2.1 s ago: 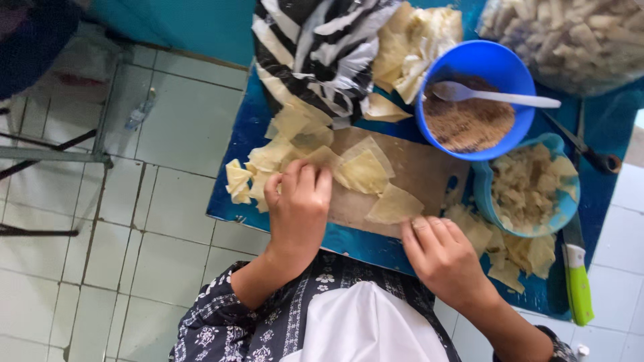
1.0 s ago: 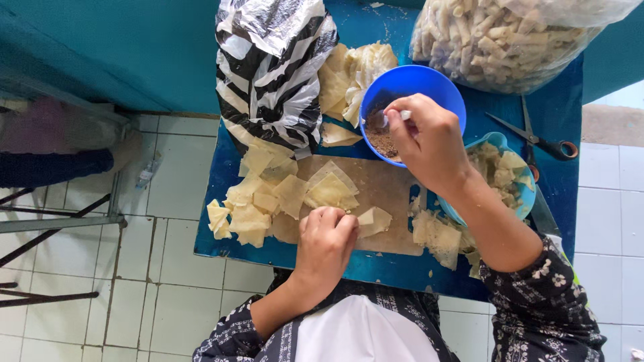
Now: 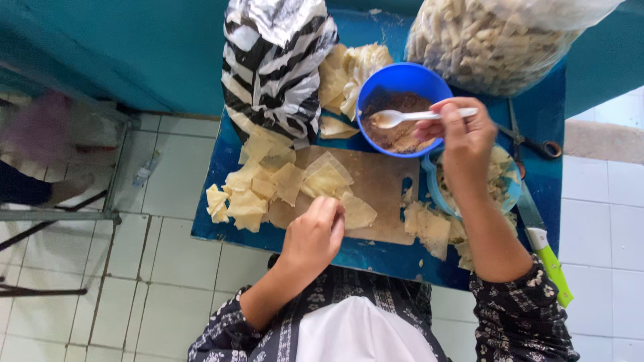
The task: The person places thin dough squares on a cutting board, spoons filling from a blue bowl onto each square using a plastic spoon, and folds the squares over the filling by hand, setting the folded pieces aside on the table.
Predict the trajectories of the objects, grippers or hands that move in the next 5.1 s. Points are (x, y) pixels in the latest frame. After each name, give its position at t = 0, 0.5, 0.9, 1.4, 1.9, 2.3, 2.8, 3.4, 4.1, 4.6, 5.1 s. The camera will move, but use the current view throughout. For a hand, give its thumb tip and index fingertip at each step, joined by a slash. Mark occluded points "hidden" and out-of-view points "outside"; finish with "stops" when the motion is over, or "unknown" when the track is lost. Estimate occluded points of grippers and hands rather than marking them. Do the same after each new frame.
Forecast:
white plastic spoon: (421, 116) (411, 199) (376, 233) (407, 198) (427, 105) (415, 113) stops
thin yellow dough wrapper: (356, 212) (346, 208) (343, 207) (345, 209) (345, 211) (344, 209) (344, 210) (344, 204) (344, 204) (349, 215) (341, 215)
left hand: (342, 217)/(339, 211) (327, 215)/(321, 188) (322, 216)/(316, 190) (323, 216)/(319, 194) (324, 218)/(322, 210) (325, 210)/(319, 202) (323, 214)/(324, 201) (318, 220)/(320, 199) (317, 212)/(320, 199) (323, 220)/(322, 214) (319, 222)/(324, 210)
right hand: (449, 105)/(438, 108) (440, 190)/(430, 189) (384, 247)/(379, 238) (401, 214)/(399, 211) (432, 115)/(439, 88) (389, 183)/(387, 177) (355, 208)/(354, 198) (344, 221)/(334, 204) (339, 210)/(335, 200) (345, 221)/(341, 209) (339, 223)/(338, 211)

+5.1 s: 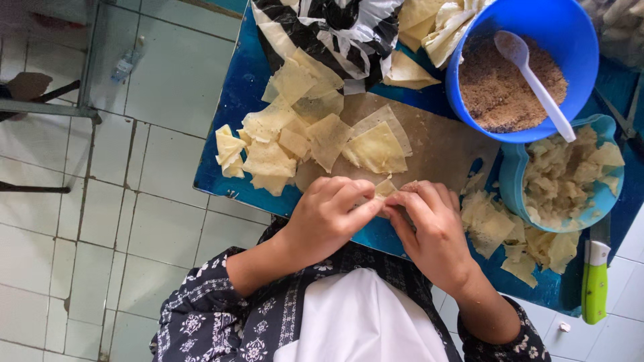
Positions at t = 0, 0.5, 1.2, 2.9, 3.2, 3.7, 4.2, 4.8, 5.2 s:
white plastic spoon: (536, 85) (536, 85) (536, 85) (536, 85) (536, 85) (536, 85) (536, 85) (529, 58) (524, 68)
thin yellow dough wrapper: (377, 148) (377, 148) (377, 148) (377, 148) (374, 144) (397, 173) (404, 172) (403, 172) (420, 183)
left hand: (369, 213)/(379, 199) (374, 202)/(383, 180) (367, 219)/(381, 196) (330, 174)/(324, 145) (332, 175)/(330, 154) (351, 202)/(361, 186) (384, 183)/(373, 168) (384, 180)/(377, 173) (407, 195)/(406, 186)

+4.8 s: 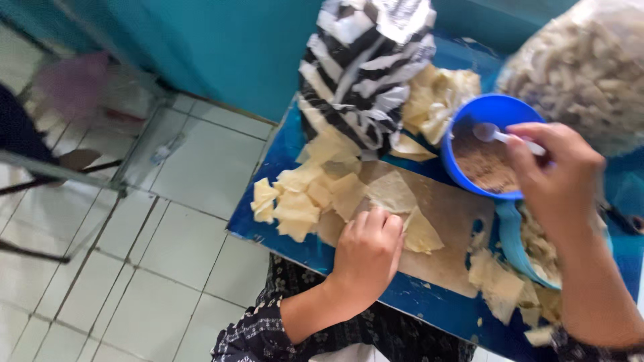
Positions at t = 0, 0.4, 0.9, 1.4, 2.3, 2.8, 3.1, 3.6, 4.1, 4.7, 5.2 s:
white plastic spoon: (511, 140) (508, 147) (520, 153) (500, 238) (509, 211) (511, 169) stops
thin yellow dough wrapper: (420, 232) (439, 239) (417, 245) (411, 251) (412, 251) (411, 248) (407, 243) (404, 243) (407, 246) (413, 240) (407, 239)
left hand: (403, 237)/(397, 228) (427, 248)/(425, 239) (398, 242)/(397, 236) (386, 259)/(385, 242) (395, 257)/(395, 251) (391, 258)/(394, 241) (390, 258)/(396, 245) (390, 260)/(395, 248) (388, 266)/(400, 251) (402, 250)/(399, 243) (390, 254)/(394, 246)
right hand: (522, 143)/(522, 138) (522, 133)/(510, 142) (558, 141)/(529, 153) (553, 238)/(526, 242) (515, 239)/(525, 236) (472, 244)/(478, 241) (424, 260)/(432, 258) (421, 257)/(422, 245) (416, 276)/(415, 262) (418, 262)/(420, 254) (414, 259)/(415, 252)

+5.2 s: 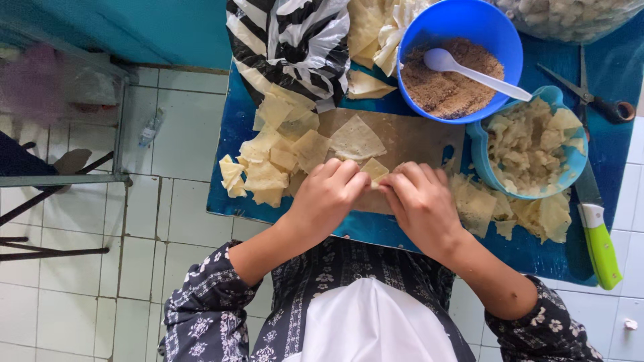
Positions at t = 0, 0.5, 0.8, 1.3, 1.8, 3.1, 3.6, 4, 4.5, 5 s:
thin yellow dough wrapper: (374, 174) (370, 174) (372, 172) (372, 171) (375, 178) (383, 179) (374, 212) (375, 216) (366, 214) (362, 223)
left hand: (360, 192)/(363, 183) (359, 179)/(359, 167) (362, 190)/(368, 177) (365, 181)/(360, 172) (361, 196)/(368, 177) (351, 190)/(351, 162) (376, 221)/(376, 206) (374, 225)/(369, 209) (369, 226)/(363, 208) (367, 234)/(359, 214)
right hand: (384, 191)/(384, 185) (380, 190)/(379, 180) (381, 192)/(379, 182) (380, 189)/(377, 178) (379, 196)/(378, 184) (390, 184)/(383, 176) (406, 204)/(394, 200) (485, 183)/(495, 181) (471, 198)/(488, 193) (403, 238)/(376, 221)

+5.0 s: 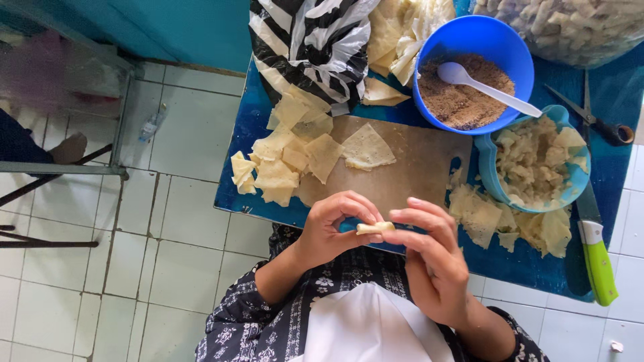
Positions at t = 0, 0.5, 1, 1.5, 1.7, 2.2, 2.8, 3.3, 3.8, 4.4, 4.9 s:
white plastic spoon: (489, 90) (489, 90) (489, 90) (489, 90) (489, 90) (489, 90) (458, 74) (489, 87) (436, 186) (467, 168) (486, 82)
thin pale dough wrapper: (367, 149) (367, 149) (367, 149) (365, 142) (371, 143) (397, 173) (401, 175) (384, 178) stops
left hand: (377, 240)/(371, 220) (382, 227)/(375, 212) (357, 179)/(352, 158) (347, 164)/(352, 151) (359, 172)/(365, 157) (368, 210)/(384, 184) (378, 186)/(375, 177) (369, 181)/(364, 163) (366, 183)/(364, 162) (371, 182)/(370, 160) (371, 185)/(369, 175)
right hand: (414, 245)/(390, 227) (402, 231)/(385, 210) outside (397, 183)/(383, 158) (397, 178)/(393, 167) (521, 137)/(520, 103) (471, 68)/(465, 63) (568, 75)/(539, 84) (480, 192)/(463, 187) (476, 198)/(470, 196) (418, 174)/(430, 169)

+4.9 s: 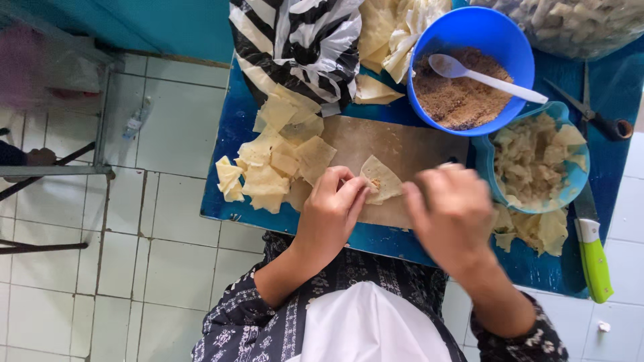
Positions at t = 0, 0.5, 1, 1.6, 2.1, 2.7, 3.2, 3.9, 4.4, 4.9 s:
thin pale dough wrapper: (379, 181) (373, 173) (370, 172) (373, 173) (372, 170) (372, 167) (370, 168) (371, 161) (389, 124) hidden
left hand: (366, 192)/(364, 182) (365, 189)/(362, 176) (356, 201)/(368, 178) (365, 192)/(366, 182) (359, 190)/(363, 179) (363, 190)/(369, 175) (363, 183)/(366, 169) (355, 174)/(361, 145) (260, 191)/(238, 163) (239, 192)/(229, 181)
right hand: (415, 180)/(428, 175) (398, 182)/(400, 162) (385, 193)/(381, 180) (387, 190)/(388, 182) (381, 192)/(379, 181) (381, 183)/(381, 177) (379, 186)/(377, 174) (382, 175)/(377, 155) (423, 137)/(414, 124) (533, 18)/outside

